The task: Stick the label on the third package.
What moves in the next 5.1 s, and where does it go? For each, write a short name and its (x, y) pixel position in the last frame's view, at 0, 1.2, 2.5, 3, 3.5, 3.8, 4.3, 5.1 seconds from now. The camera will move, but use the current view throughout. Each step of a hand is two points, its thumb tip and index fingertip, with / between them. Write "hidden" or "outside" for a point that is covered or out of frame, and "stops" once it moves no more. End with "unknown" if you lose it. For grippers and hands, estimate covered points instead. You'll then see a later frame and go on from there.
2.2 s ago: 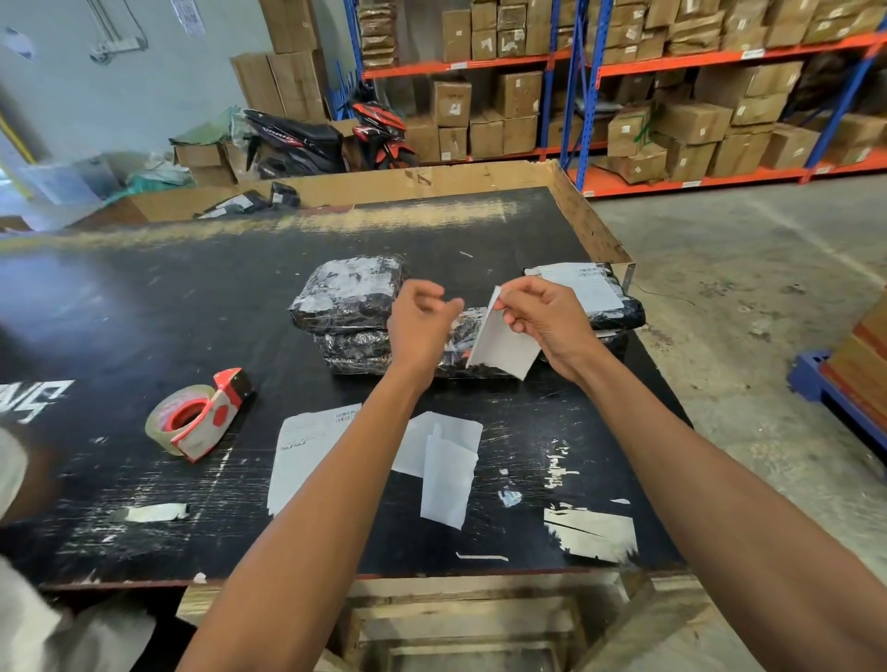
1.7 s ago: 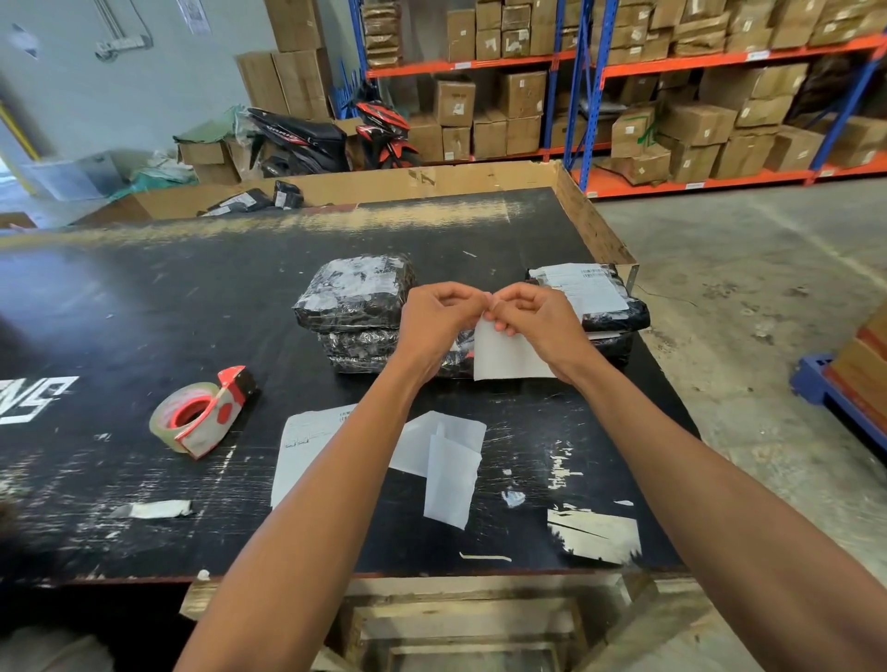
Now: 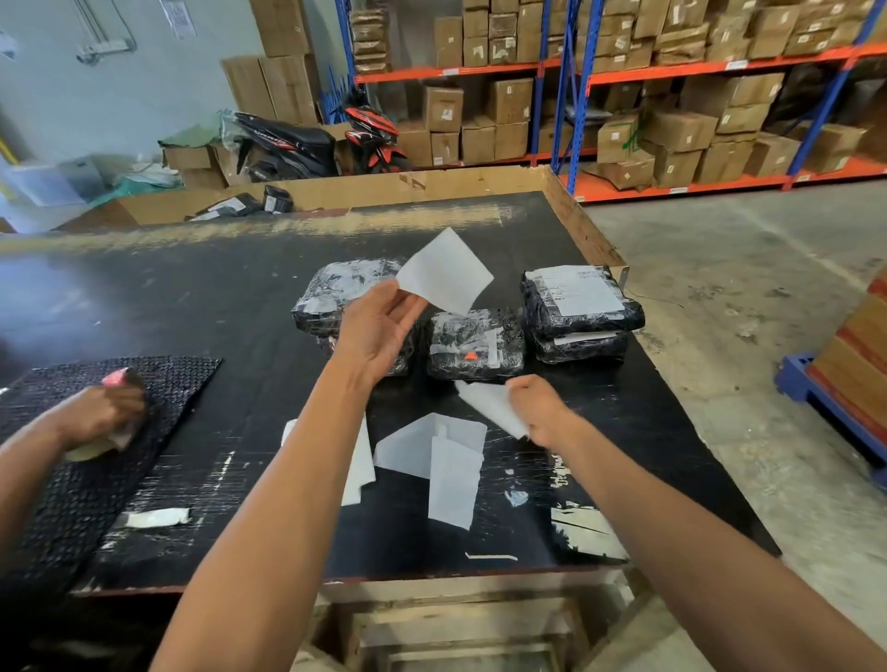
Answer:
white shipping label: (446, 272) (459, 348) (467, 320) (466, 325) (474, 332) (474, 329) (465, 337) (532, 261)
white release paper: (491, 405) (410, 475) stops
black plastic-wrapped package: (475, 344) (475, 344) (475, 344) (475, 344) (475, 344) (475, 344) (469, 343) (538, 268)
left hand: (402, 287)/(406, 283) (435, 323)/(446, 327) (443, 327)/(442, 314) (455, 336)/(419, 297) (460, 317)/(456, 305) (463, 326)/(452, 308) (451, 343)/(429, 328) (472, 357)/(467, 340)
right hand: (516, 397)/(503, 387) (490, 334)/(487, 319) (485, 335)/(485, 307) (485, 335)/(495, 304) (492, 317)/(481, 305) (487, 323)/(491, 309) (487, 336)/(519, 346) (559, 241)/(569, 246)

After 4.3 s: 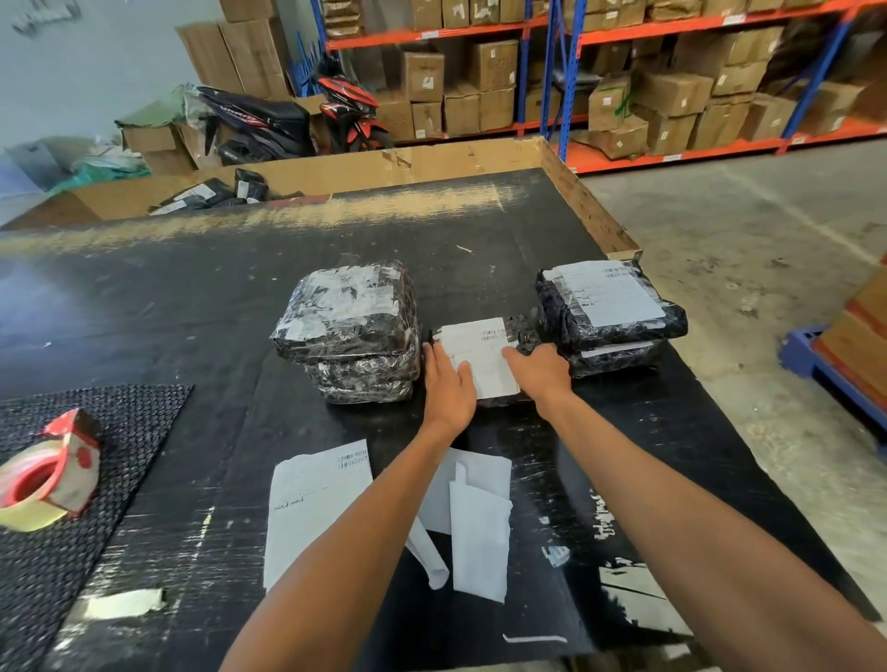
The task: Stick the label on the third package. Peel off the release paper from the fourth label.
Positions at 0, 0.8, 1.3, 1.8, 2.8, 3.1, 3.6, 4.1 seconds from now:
white shipping label: (480, 356) (562, 270) (606, 271) (613, 273) stops
black plastic-wrapped package: (488, 369) (570, 280) (611, 284) (591, 283) (618, 281) stops
white shipping label: (312, 499) (312, 499) (312, 499) (312, 499) (312, 499) (333, 510) (382, 446) (465, 424)
left hand: (462, 361)/(434, 342) (485, 374)/(478, 351) (490, 378)/(482, 351) (485, 393)/(479, 364) (316, 479)/(325, 446) (308, 475)/(305, 442) (314, 451)/(312, 431) (447, 408)/(449, 388)
right hand: (503, 350)/(538, 357) (592, 241)/(601, 243) (632, 253)/(628, 265) (612, 267)/(626, 248) (369, 456)/(385, 462) (352, 461)/(364, 462) (408, 417)/(401, 403) (491, 371)/(485, 365)

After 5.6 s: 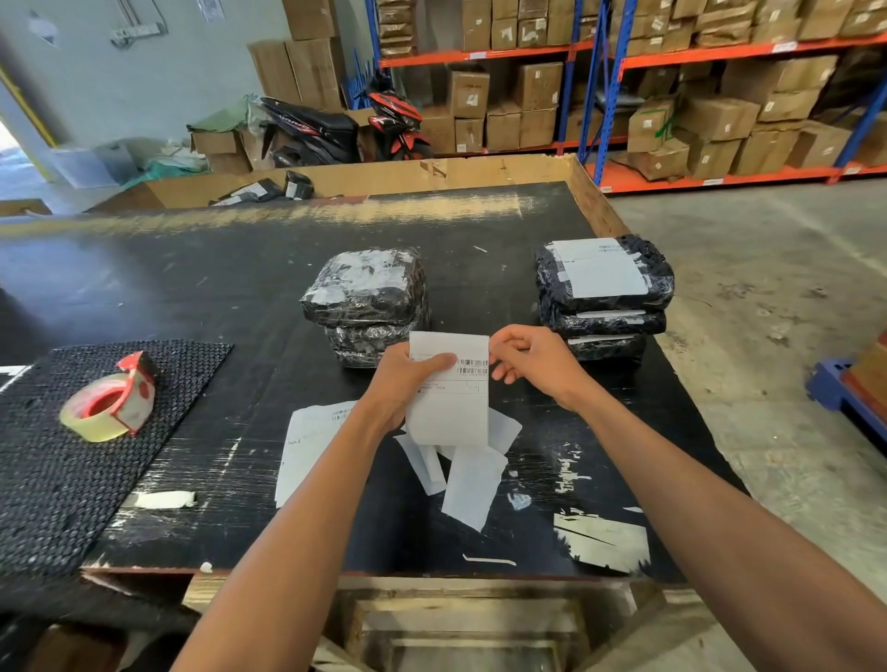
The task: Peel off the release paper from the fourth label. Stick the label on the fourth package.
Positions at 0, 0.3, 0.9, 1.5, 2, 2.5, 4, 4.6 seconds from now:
white shipping label: (449, 388) (453, 383) (496, 378) (453, 297) (407, 299) (440, 320) (329, 251) (336, 250)
white release paper: hidden hidden hidden (514, 322) (553, 394) (456, 431) stops
left hand: (455, 361)/(450, 354) (458, 354)/(447, 338) (476, 313)/(472, 315) (414, 306)/(418, 306) (376, 287)/(375, 287) (398, 297)/(397, 295) (316, 254)/(319, 254) (328, 266)/(330, 260)
right hand: (491, 347)/(486, 354) (492, 344)/(483, 350) (483, 318)/(477, 331) (542, 325)/(537, 320) (584, 386)/(594, 385) (463, 411)/(467, 400) (355, 275)/(364, 260) (374, 277)/(381, 256)

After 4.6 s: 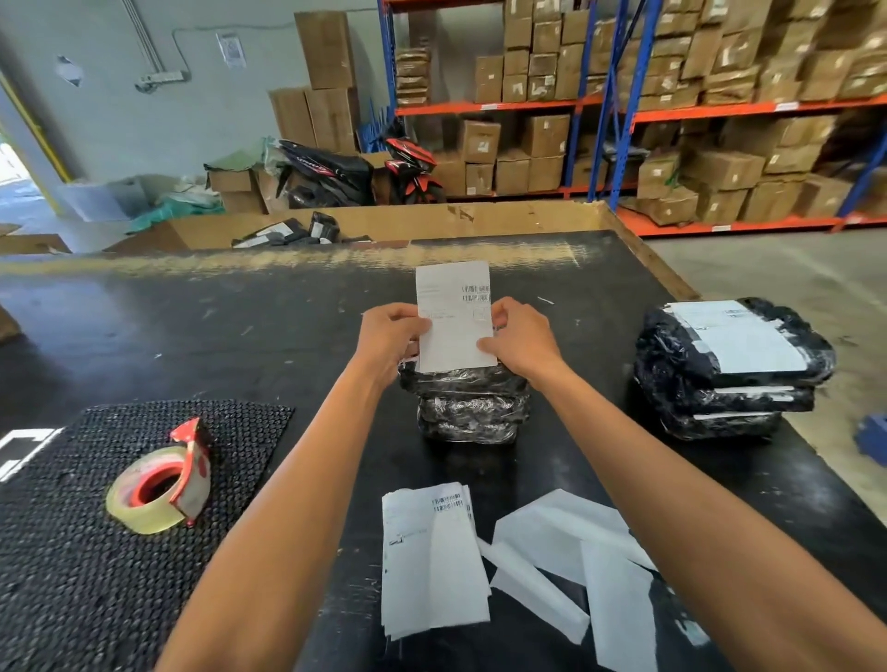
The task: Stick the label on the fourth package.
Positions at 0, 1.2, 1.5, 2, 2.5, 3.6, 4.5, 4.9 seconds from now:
white shipping label: (455, 316) (461, 313) (457, 315) (466, 338) (463, 341) (457, 317) (459, 335) (465, 338)
left hand: (426, 328)/(430, 322) (456, 344)/(440, 310) (457, 347)/(437, 305) (461, 331)/(468, 316) (442, 308)/(436, 326) (451, 314)/(446, 312) (446, 323)/(412, 295) (456, 318)/(458, 306)
right hand: (481, 343)/(486, 318) (484, 340)/(503, 310) (471, 359)/(478, 340) (491, 322)/(476, 321) (483, 302)/(490, 312) (472, 300)/(479, 267) (477, 318)/(506, 280) (488, 316)/(474, 313)

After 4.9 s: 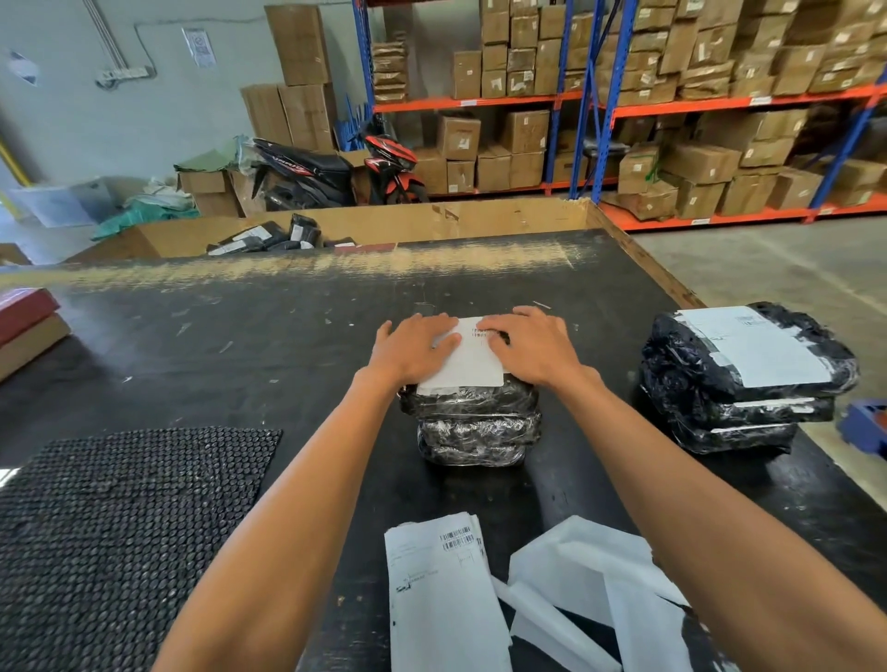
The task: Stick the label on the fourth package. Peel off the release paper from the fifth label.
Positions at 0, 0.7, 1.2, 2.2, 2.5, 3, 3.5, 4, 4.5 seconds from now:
white shipping label: (467, 355) (461, 355) (479, 342) (782, 497) (768, 484) (804, 493) stops
black plastic-wrapped package: (470, 374) (469, 372) (478, 354) (784, 509) (773, 498) (803, 504) stops
white shipping label: (443, 596) (443, 596) (443, 596) (443, 596) (443, 596) (443, 596) (443, 596) (461, 578) (512, 510)
left hand: (457, 333)/(457, 318) (426, 331)/(414, 318) (433, 313)/(419, 295) (531, 414)/(502, 383) (530, 454)/(508, 397) (455, 517)/(491, 507) (425, 567)/(404, 526) (409, 564)/(393, 526) (414, 558)/(397, 517)
right hand: (492, 330)/(475, 326) (492, 323)/(511, 350) (516, 311)/(535, 313) (822, 457)/(817, 466) (812, 450)/(813, 458) (625, 519)/(603, 502) (459, 554)/(491, 573) (479, 539)/(500, 563) (531, 486)/(523, 491)

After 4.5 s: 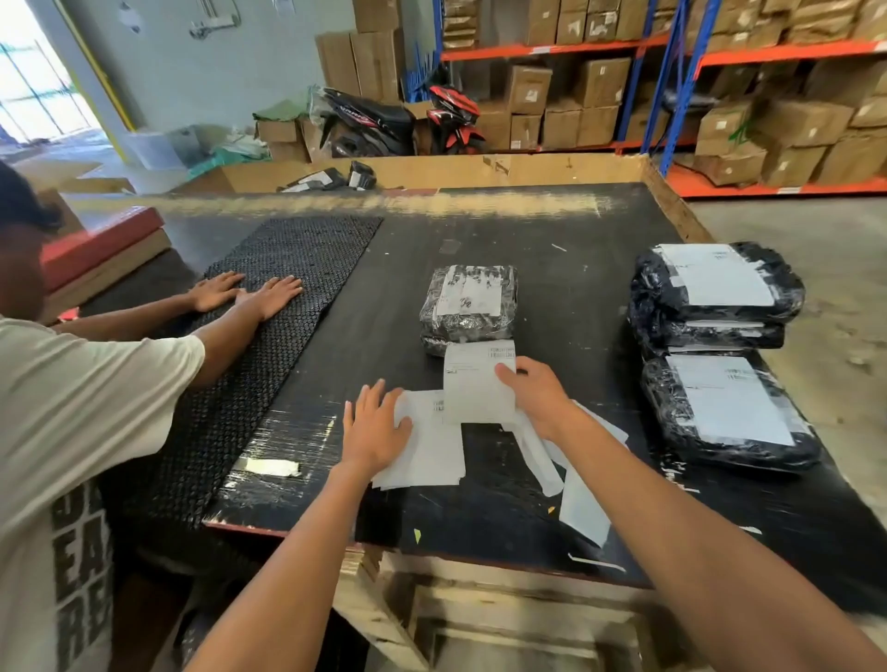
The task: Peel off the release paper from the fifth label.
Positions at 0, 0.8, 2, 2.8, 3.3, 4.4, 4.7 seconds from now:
white shipping label: (480, 382) (535, 374) (529, 382) (578, 387) (568, 316) (478, 304) (513, 299)
white release paper: hidden hidden hidden hidden (592, 378) (592, 368) (553, 420)
left hand: (404, 412)/(397, 386) (538, 357)/(537, 348) (534, 339)/(537, 353) (568, 314)/(561, 319) (517, 310)/(526, 310) (445, 303)/(448, 298) (470, 289)/(475, 285)
right hand: (497, 368)/(492, 372) (572, 349)/(562, 349) (578, 343)/(570, 346) (569, 326)/(561, 332) (618, 337)/(619, 341) (611, 382)/(599, 373) (566, 413)/(567, 411)

